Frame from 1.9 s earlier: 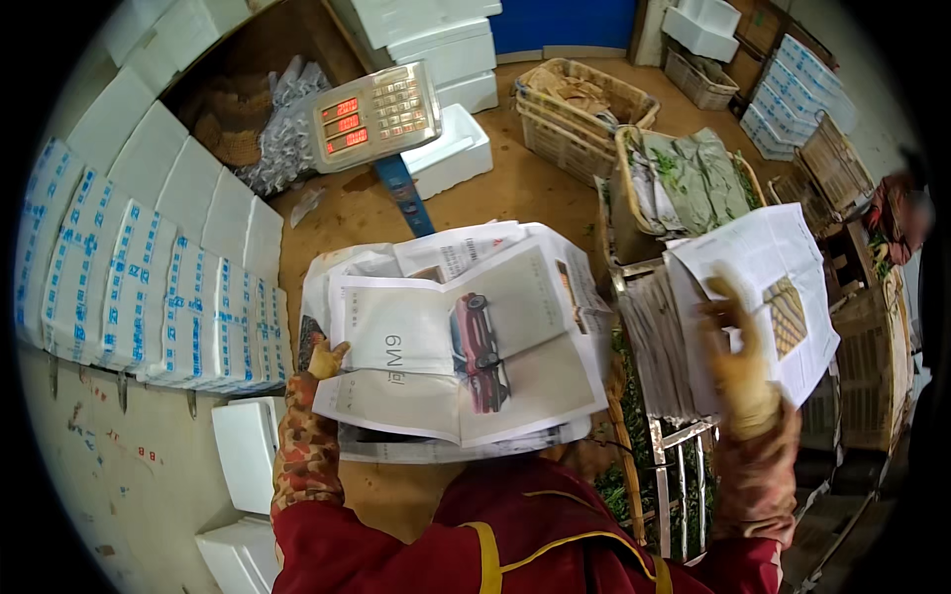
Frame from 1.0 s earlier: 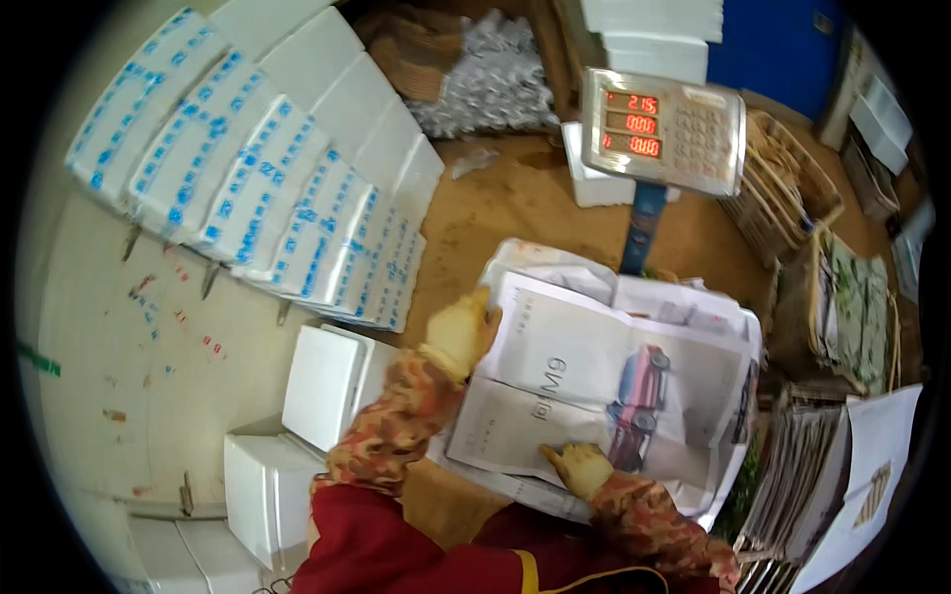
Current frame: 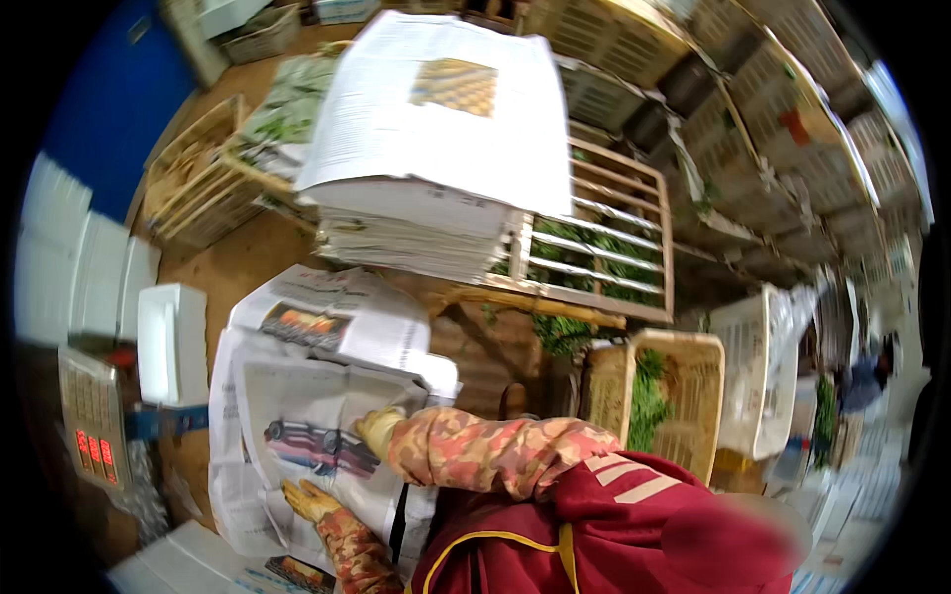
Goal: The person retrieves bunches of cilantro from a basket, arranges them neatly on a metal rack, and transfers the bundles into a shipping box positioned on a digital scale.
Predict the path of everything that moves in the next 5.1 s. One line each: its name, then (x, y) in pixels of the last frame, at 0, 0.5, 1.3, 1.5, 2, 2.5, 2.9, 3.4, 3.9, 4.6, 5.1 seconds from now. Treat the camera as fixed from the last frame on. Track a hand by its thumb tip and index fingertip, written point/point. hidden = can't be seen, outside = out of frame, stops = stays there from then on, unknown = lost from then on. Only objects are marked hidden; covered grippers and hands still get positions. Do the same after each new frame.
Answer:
newspaper sheet with car advertisement: (319, 453) (299, 455) hidden hidden hidden hidden hidden hidden hidden hidden hidden
loose cilantro sprig: hidden hidden hidden hidden (653, 362) (639, 372) (671, 381) (703, 301) hidden hidden hidden
left hand: (302, 481)/(285, 480) (255, 447)/(230, 437) (618, 396)/(626, 387) (629, 396)/(638, 388) (626, 395)/(638, 384) (631, 391)/(642, 381) (631, 390)/(642, 379) (631, 389)/(640, 382) (644, 386)/(653, 383) (616, 396)/(631, 391) (614, 396)/(629, 390)
right hand: (373, 443)/(361, 427) (580, 432)/(576, 415) (639, 416)/(639, 411) (619, 380)/(618, 373) (643, 368)/(642, 367) (633, 380)/(633, 367) (686, 383)/(683, 383) (710, 391)/(717, 384) (607, 435)/(620, 435) (590, 431)/(605, 429) (578, 426)/(592, 424)

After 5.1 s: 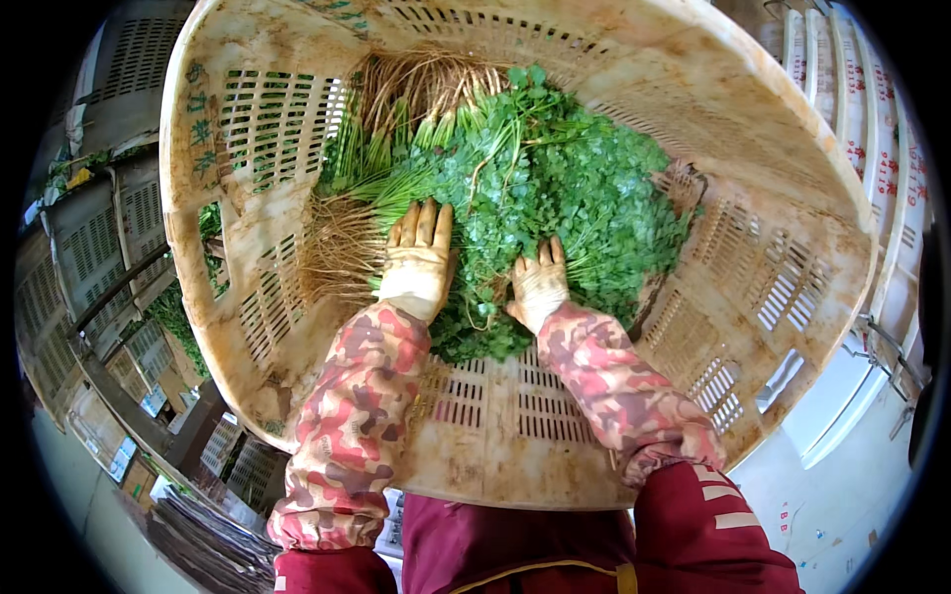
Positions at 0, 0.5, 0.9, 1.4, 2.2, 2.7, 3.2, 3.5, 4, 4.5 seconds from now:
small cilantro bunch: (576, 249) (573, 254) (572, 258) (574, 254) (569, 265) (600, 273) (642, 501) hidden (197, 510) (202, 486)
left hand: (453, 252)/(448, 205) (451, 256)/(448, 207) (419, 236)/(397, 190) (423, 237)/(399, 188) (424, 236)/(400, 188) (429, 232)/(405, 184) (563, 390)/(538, 269) outside/(300, 578) (210, 499)/(198, 490) (192, 478)/(200, 455)
right hand: (507, 311)/(522, 259) (506, 300)/(523, 266) (510, 310)/(518, 274) (529, 313)/(530, 272) (524, 308)/(522, 287) (561, 346)/(561, 323) (730, 503)/(699, 471) unknown

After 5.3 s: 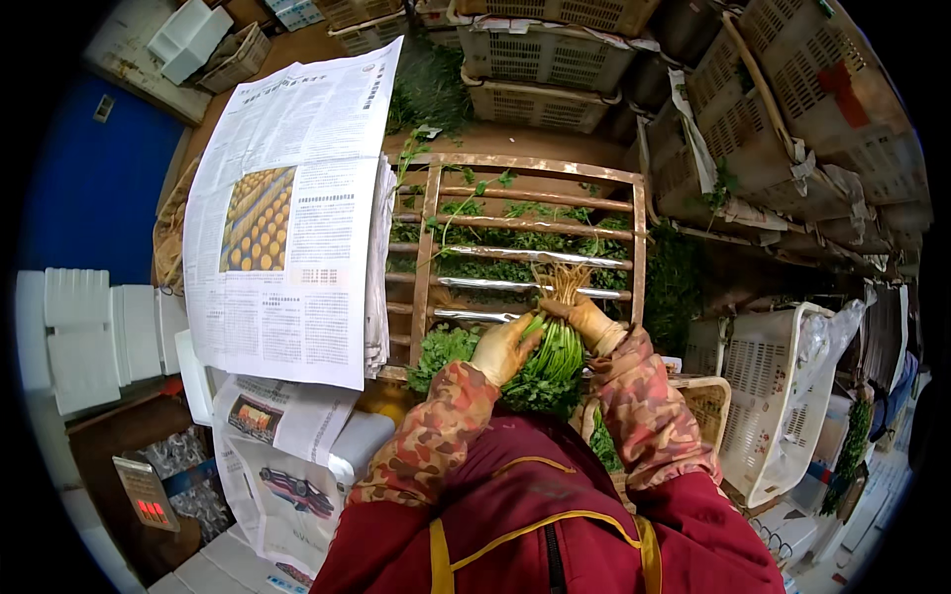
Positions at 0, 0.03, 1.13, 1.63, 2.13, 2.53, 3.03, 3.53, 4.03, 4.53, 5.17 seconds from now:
small cilantro bunch: (551, 346) (551, 345) (549, 344) (672, 209) (641, 256) (285, 532) (310, 446) (323, 451) (319, 458) (295, 462) (309, 461)
long cilantro sprig: hidden hidden hidden hidden hidden hidden (250, 431) (251, 437) (252, 443) (242, 449) (217, 360)
left hand: (539, 334)/(532, 308) (539, 334)/(533, 309) (550, 352)/(516, 317) (502, 391)/(488, 367) (497, 451)/(489, 419) (301, 559)/(254, 499) (334, 443)/(335, 433) (352, 447)/(348, 436) (324, 464)/(332, 479) (313, 471)/(306, 466) (310, 457)/(302, 451)
right hand: (545, 303)/(538, 292) (544, 301)/(537, 294) (535, 311)/(534, 299) (727, 184)/(711, 164) (691, 208)/(683, 184) (254, 489)/(242, 476) (292, 459)/(269, 428) (301, 464)/(282, 445) (260, 443)/(266, 432) (253, 450)/(259, 440) (221, 384)/(213, 352)

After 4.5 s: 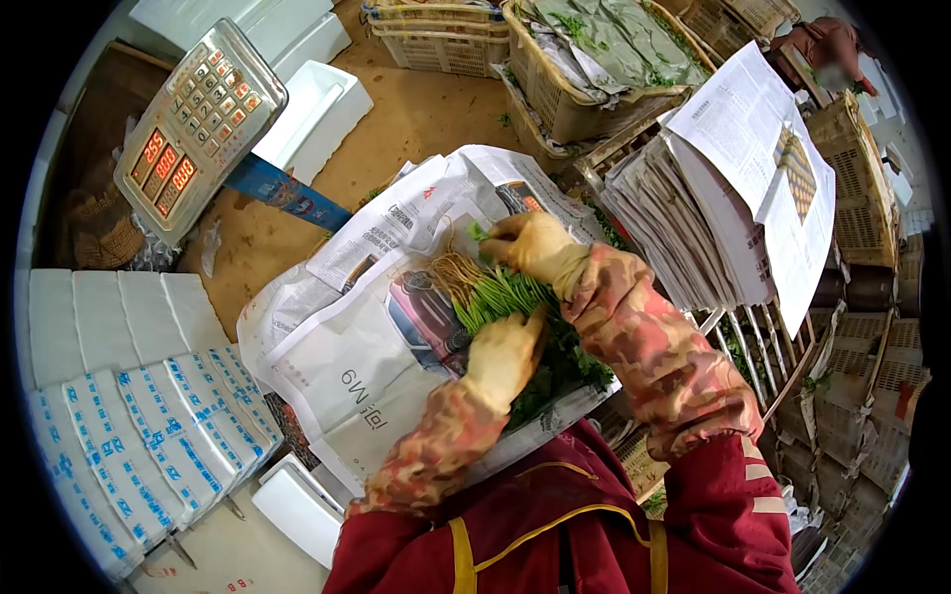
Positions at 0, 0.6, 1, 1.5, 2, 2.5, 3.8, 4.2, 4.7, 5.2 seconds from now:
small cilantro bunch: (508, 309) (515, 320) (523, 323) (522, 329) (522, 329) (522, 329) (522, 329) (522, 329) hidden hidden
long cilantro sprig: (483, 238) (675, 163) (705, 189) (762, 347) (736, 414) (738, 422) hidden hidden hidden hidden
left hand: (538, 339)/(532, 327) (527, 317)/(520, 303) (528, 312)/(529, 289) (730, 346)/(744, 288) (730, 399)/(731, 405) (716, 413)/(713, 416) (636, 393)/(649, 371) (630, 494)/(641, 488) (626, 473)/(632, 469) (616, 471)/(621, 467)
right hand: (483, 251)/(488, 245) (805, 252)/(785, 210) (844, 294)/(815, 247) (854, 355)/(837, 349) (830, 341)/(821, 329) (855, 402)/(857, 380) (602, 524)/(603, 521) (642, 506)/(642, 502) (648, 490)/(651, 487) (632, 506)/(636, 509)

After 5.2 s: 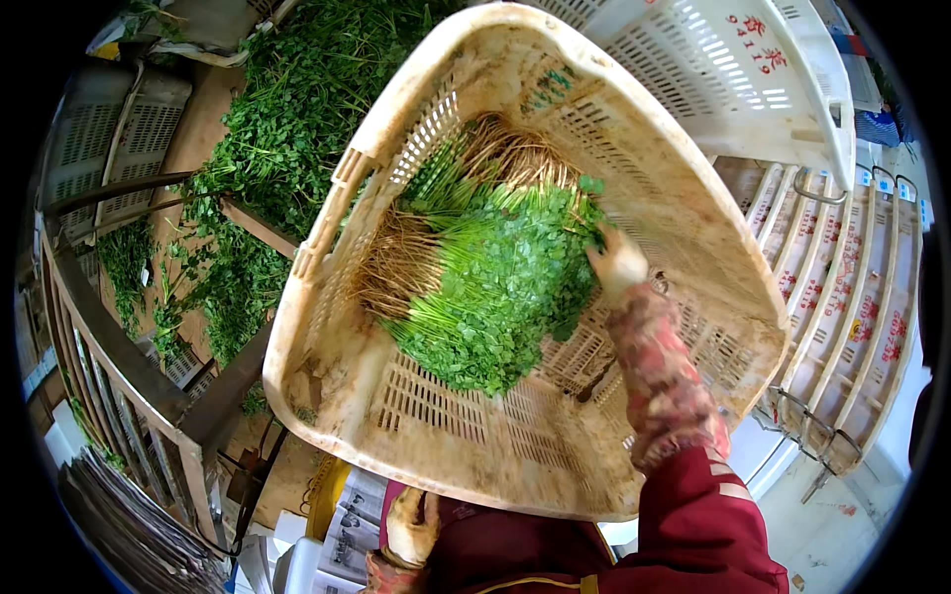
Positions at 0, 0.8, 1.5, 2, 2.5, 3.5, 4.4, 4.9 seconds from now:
large cilantro bunch: (446, 294) (435, 304) (451, 321) (477, 282) (478, 280) (519, 324) outside (196, 543)
left hand: (435, 495)/(430, 481) (450, 492)/(447, 481) (426, 479)/(422, 467) (429, 481)/(422, 466) (415, 484)/(409, 469) (440, 258)/(440, 253) unknown
right hand: (591, 243)/(600, 226) (443, 299)/(439, 278) (391, 288)/(404, 254) (381, 279)/(385, 263) (384, 274)/(392, 255) (475, 367)/(472, 341) unknown

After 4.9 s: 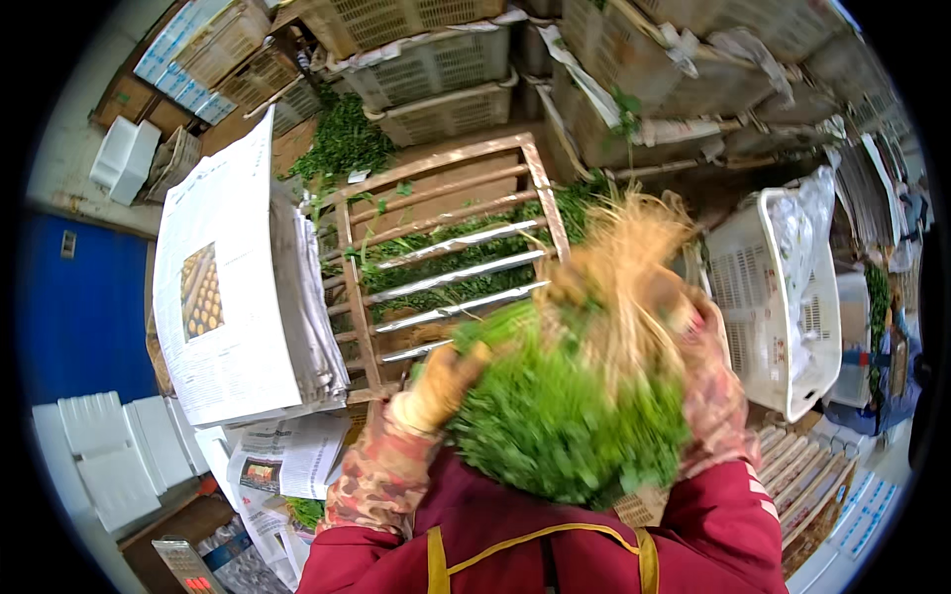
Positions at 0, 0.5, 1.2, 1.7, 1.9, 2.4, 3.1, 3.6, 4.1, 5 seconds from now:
large cilantro bunch: (580, 371) (484, 311) (456, 320) (463, 312) (463, 312) (463, 312) (463, 312) (463, 312) (463, 312) (463, 301)
left hand: (497, 358)/(497, 321) (396, 316)/(385, 335) (533, 353)/(533, 311) (469, 340)/(446, 315) (474, 342)/(447, 312) (469, 339)/(445, 309) (534, 341)/(531, 303) (531, 344)/(528, 308) (533, 343)/(528, 306) (452, 279)/(445, 269)
right hand: (632, 308)/(598, 294) (535, 232)/(540, 228) (433, 209)/(434, 186) (417, 275)/(404, 250) (442, 174)/(445, 159) (454, 153)/(460, 148) (497, 194)/(491, 188) (519, 167)/(516, 152) (522, 157)/(535, 147) (477, 232)/(498, 201)

